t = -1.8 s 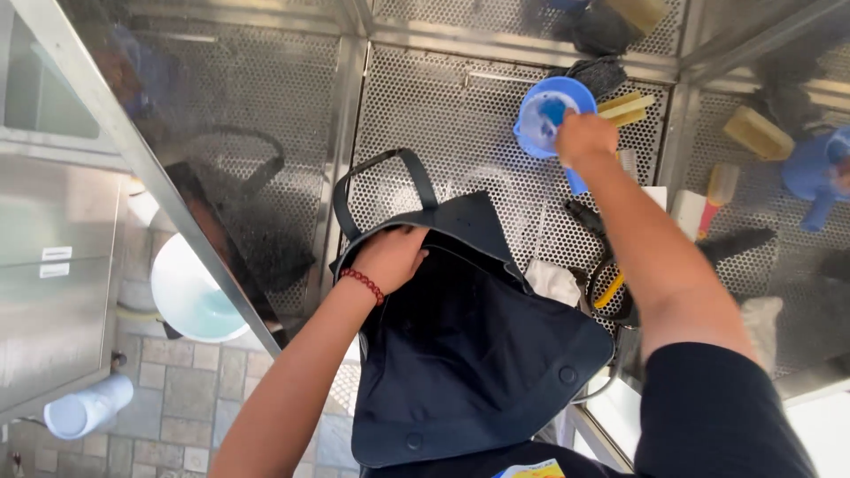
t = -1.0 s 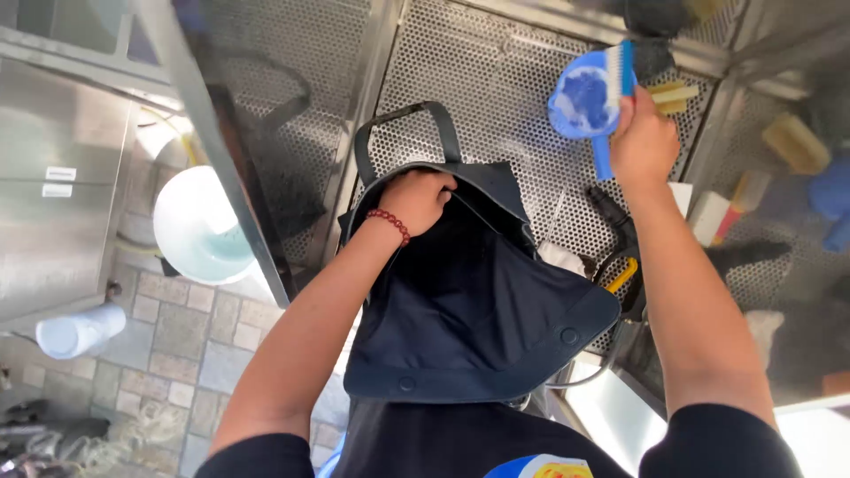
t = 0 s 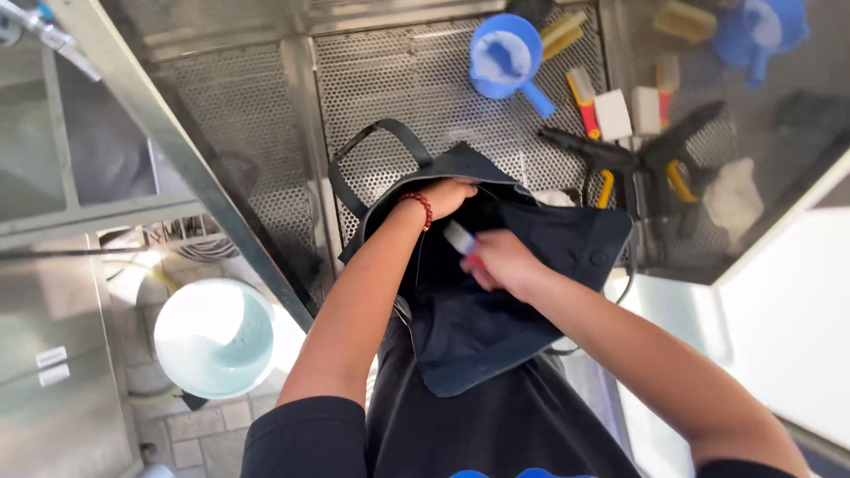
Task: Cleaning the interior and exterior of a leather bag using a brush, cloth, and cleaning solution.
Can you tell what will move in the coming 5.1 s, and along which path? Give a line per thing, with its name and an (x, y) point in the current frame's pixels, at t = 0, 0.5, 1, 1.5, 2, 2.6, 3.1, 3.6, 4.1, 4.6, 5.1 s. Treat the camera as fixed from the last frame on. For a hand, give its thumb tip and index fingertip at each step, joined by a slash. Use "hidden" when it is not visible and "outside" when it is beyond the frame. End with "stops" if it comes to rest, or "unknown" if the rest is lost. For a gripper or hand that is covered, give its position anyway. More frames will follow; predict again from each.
black leather bag: (478, 266) (467, 251) (479, 252) (478, 250) (472, 229) (479, 224) (473, 231) (466, 225) (474, 221) stops
red and blue scrub brush: (465, 246) (484, 214) (491, 211) (500, 209) (472, 197) hidden hidden (429, 197) (452, 171) (430, 220) hidden
left hand: (476, 190)/(480, 182) (484, 190)/(485, 182) (478, 188)/(482, 185) (481, 190)/(486, 179) (475, 189)/(480, 181) (460, 178)/(461, 175) (449, 171)/(447, 166) (430, 169)/(425, 165) (428, 154)/(437, 155) (428, 176)/(423, 165) (425, 197)/(412, 200)
right hand: (471, 252)/(468, 262) (478, 212)/(472, 212) (441, 218)/(435, 224) (509, 211)/(496, 201) (477, 188)/(474, 179) (433, 218)/(425, 226) (416, 264)/(415, 273) (431, 202)/(428, 195) (448, 187)/(446, 179) (436, 230)/(432, 225) (416, 225)/(418, 225)

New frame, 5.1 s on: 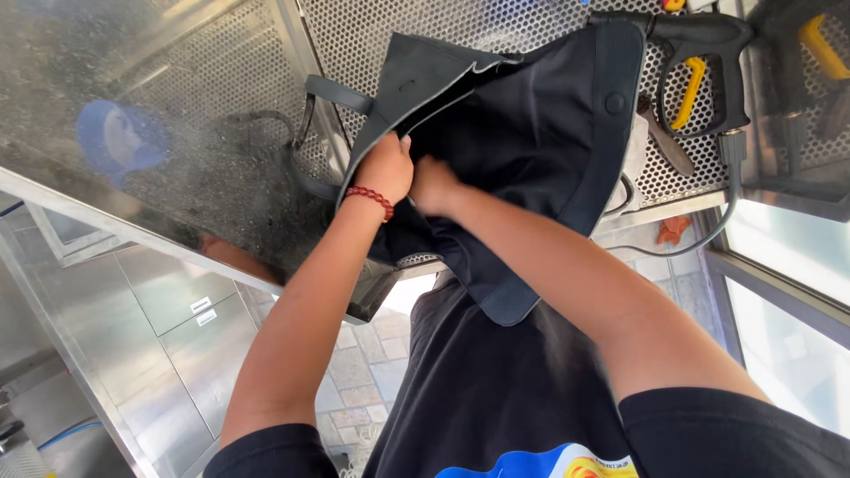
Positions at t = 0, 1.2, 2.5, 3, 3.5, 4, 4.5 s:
black leather bag: (485, 153) (475, 140) (465, 141) (471, 143) (465, 151) (466, 153) (472, 168)
red and blue scrub brush: hidden (385, 141) hidden hidden hidden (430, 176) (422, 245)
left hand: (409, 138)/(399, 140) (368, 124)/(382, 121) (382, 164)/(384, 162) (390, 206)/(396, 205) (383, 213)/(378, 189) (389, 220)/(386, 192) (391, 201)/(397, 177)
right hand: (408, 171)/(413, 169) (396, 141)/(384, 146) (455, 200)/(453, 198) (430, 215)/(437, 210) (442, 105)/(444, 105) (451, 191)/(449, 183) (407, 236)/(433, 249)

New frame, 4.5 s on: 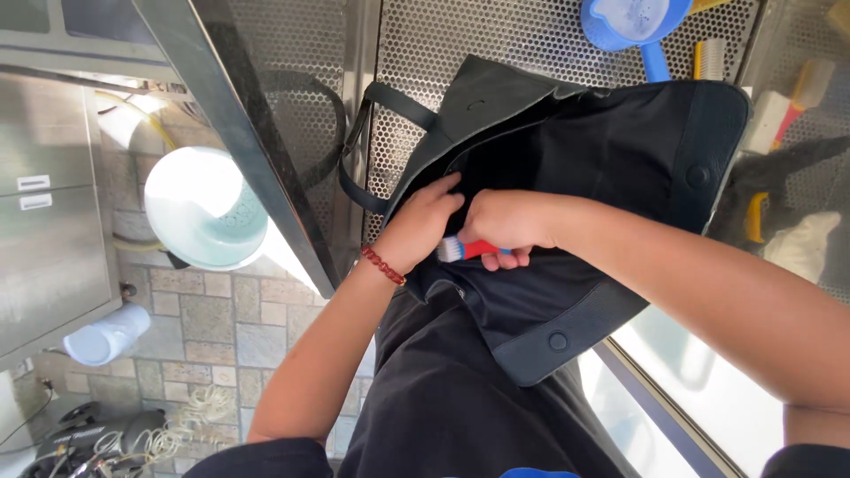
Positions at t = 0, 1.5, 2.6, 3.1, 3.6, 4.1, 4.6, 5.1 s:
black leather bag: (545, 199) (550, 196) (528, 208) (540, 211) (497, 188) (484, 185) (517, 190) (511, 187)
red and blue scrub brush: (467, 248) hidden hidden (486, 238) (659, 178) (587, 121) stops
white cloth: (690, 215) (690, 215) (690, 215) (690, 215) (690, 215) (678, 207) (832, 262) (450, 178)
left hand: (456, 196)/(459, 175) (457, 169)/(464, 167) (473, 184)/(479, 159) (464, 173)/(475, 169) (454, 178)/(429, 143) (419, 164)/(423, 152) (431, 176)/(437, 151) (423, 190)/(436, 162)
right hand: (458, 234)/(476, 255) (446, 220)/(450, 225) (537, 170)/(540, 169) (504, 250)/(504, 244) (670, 197)/(660, 204) (610, 180)/(625, 154) (787, 263)/(802, 250) (463, 197)/(449, 171)

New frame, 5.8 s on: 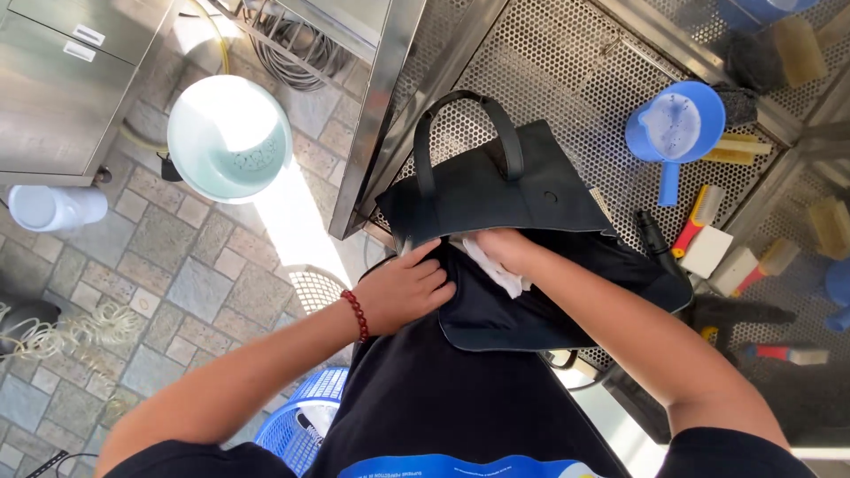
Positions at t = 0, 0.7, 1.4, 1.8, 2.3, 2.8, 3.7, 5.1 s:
black leather bag: (511, 239) (510, 249) (489, 254) (494, 257) (486, 248) (479, 235) (471, 246) (470, 266)
white cloth: (494, 267) (521, 265) (530, 265) (459, 276) hidden hidden hidden hidden
left hand: (424, 299)/(438, 293) (427, 289)/(426, 295) (410, 296)/(410, 296) (412, 287)/(409, 289) (422, 294)/(415, 297) (429, 292)/(425, 293) (395, 292)/(390, 296) (414, 336)/(436, 329)
right hand: (462, 225)/(454, 229) (490, 248)/(493, 237) (490, 257)/(494, 260) (457, 279)/(453, 284) (484, 264)/(481, 261) (423, 274)/(419, 268) (475, 266)/(483, 274) (439, 292)/(430, 297)

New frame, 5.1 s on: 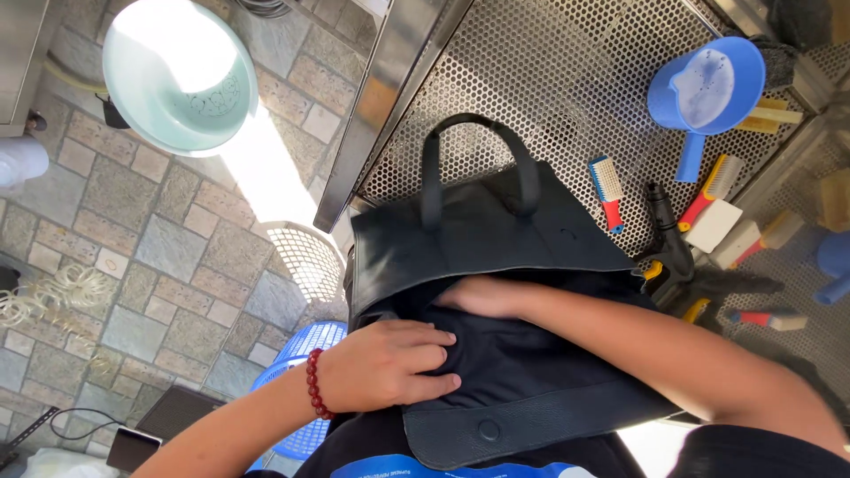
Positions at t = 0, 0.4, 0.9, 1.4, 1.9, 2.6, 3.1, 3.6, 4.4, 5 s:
black leather bag: (491, 305) (501, 309) (496, 312) (498, 312) (491, 332) (490, 340) (506, 369) (511, 312) (519, 281) (501, 253)
white cloth: hidden (574, 303) (555, 342) (535, 380) (573, 336) (558, 326) (546, 311) (553, 350) (489, 281) hidden
left hand: (429, 386)/(454, 380) (432, 392)/(449, 385) (420, 399)/(447, 400) (421, 416)/(447, 413) (404, 426)/(450, 418) (494, 441)/(541, 356) (507, 466)/(548, 386) (470, 272)/(467, 264) (472, 238)/(482, 221) (471, 248)/(485, 215)
right hand: (442, 297)/(430, 300) (593, 308)/(547, 287) (448, 256)/(438, 251) (564, 381)/(535, 384) (579, 317)/(552, 281) (583, 303)/(562, 273) (557, 331)/(547, 287) (575, 371)/(523, 337) (460, 294)/(458, 300) (480, 259)/(489, 257)

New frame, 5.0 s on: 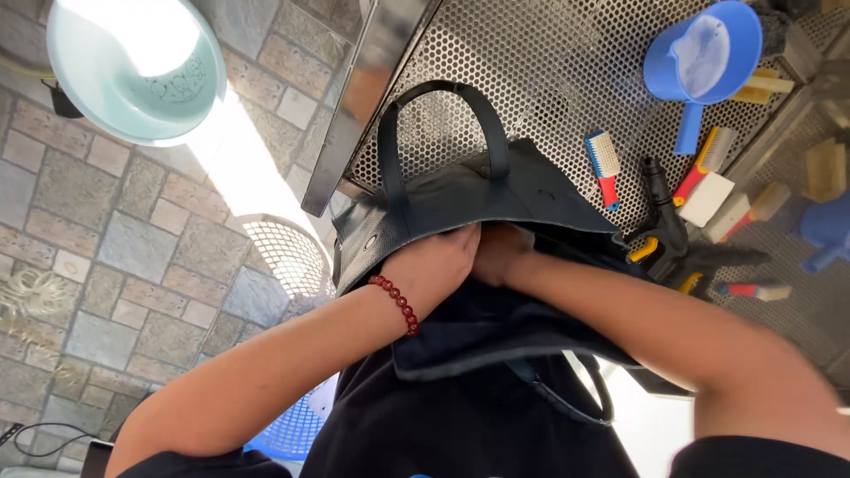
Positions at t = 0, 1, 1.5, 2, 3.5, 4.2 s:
black leather bag: (491, 259) (506, 273) (508, 289) (507, 291) (499, 325) (461, 312)
white cloth: hidden (553, 308) (488, 308) hidden (516, 331) (458, 262)
left hand: (459, 253)/(474, 217) (477, 335)/(455, 222) (476, 339)/(445, 221) (483, 345)/(450, 227) (515, 258)/(514, 242) (543, 247)/(543, 235)
right hand: (470, 259)/(479, 255) (570, 337)/(586, 356) (488, 317)/(471, 313) (495, 245)/(494, 238) (508, 291)/(507, 304) (503, 239)/(491, 222)

